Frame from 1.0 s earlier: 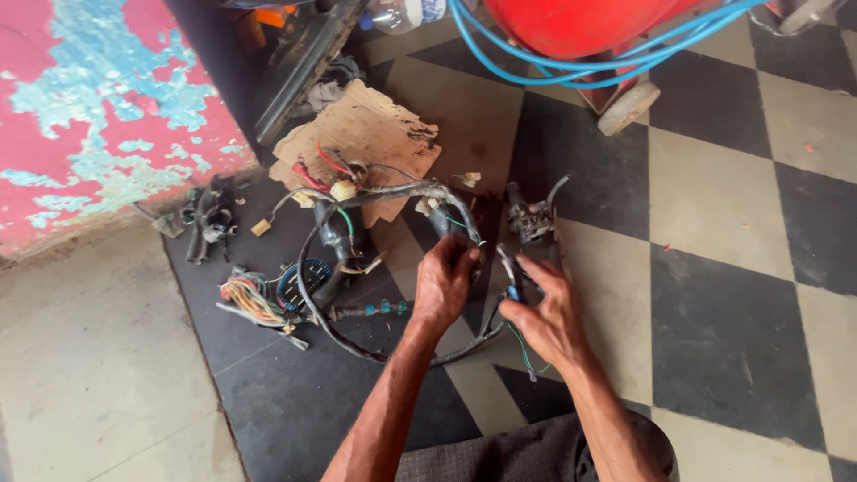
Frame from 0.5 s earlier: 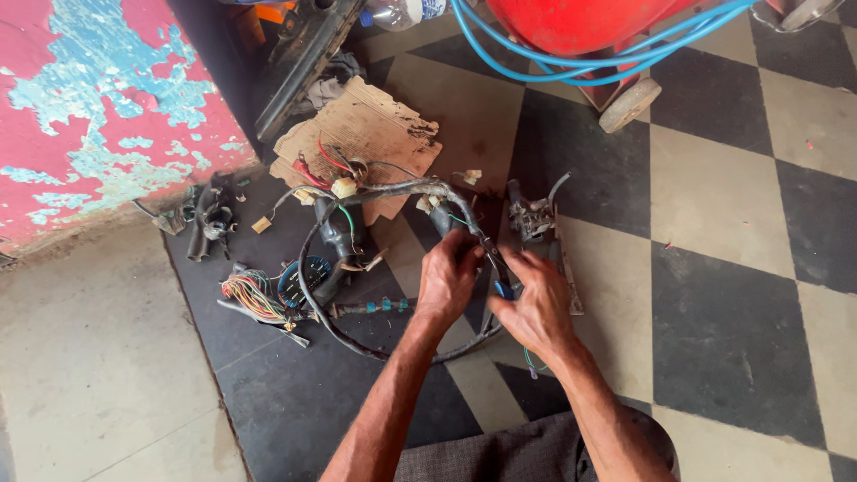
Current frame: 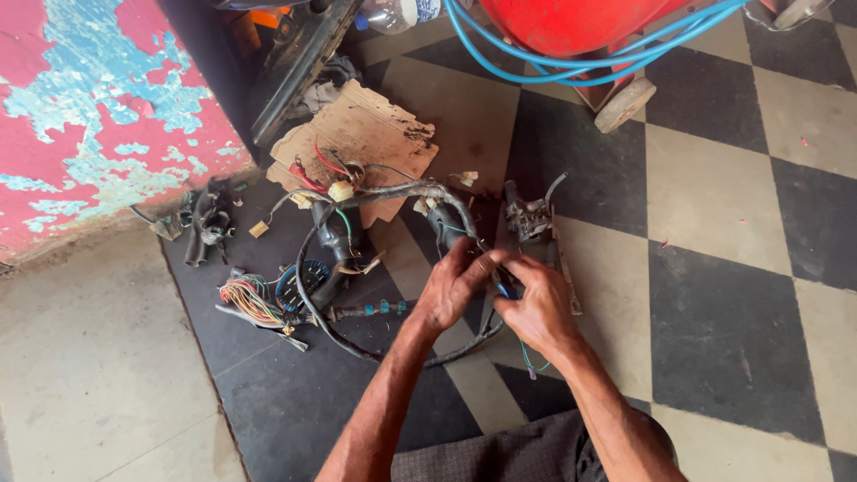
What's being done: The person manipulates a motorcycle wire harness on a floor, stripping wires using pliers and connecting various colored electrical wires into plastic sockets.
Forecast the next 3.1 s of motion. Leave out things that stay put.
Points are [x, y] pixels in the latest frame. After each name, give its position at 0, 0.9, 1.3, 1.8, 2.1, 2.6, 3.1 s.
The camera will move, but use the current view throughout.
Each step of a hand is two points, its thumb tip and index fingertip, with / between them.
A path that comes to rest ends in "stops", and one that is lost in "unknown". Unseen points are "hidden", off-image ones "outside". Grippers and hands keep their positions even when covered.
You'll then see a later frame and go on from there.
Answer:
blue-handled pliers: [501, 281] [572, 284] [529, 303] [505, 324] [476, 318] [476, 316] [502, 283]
left hand: [497, 254]/[482, 253] [507, 280]/[488, 271] [499, 268]/[486, 274] [455, 256]/[454, 247] [453, 240]/[447, 239] [437, 246]/[436, 251] [482, 346]/[500, 330]
right hand: [502, 296]/[498, 249] [552, 269]/[556, 260] [515, 282]/[515, 285] [472, 282]/[474, 265] [455, 273]/[457, 255] [444, 285]/[448, 269] [470, 239]/[462, 238]

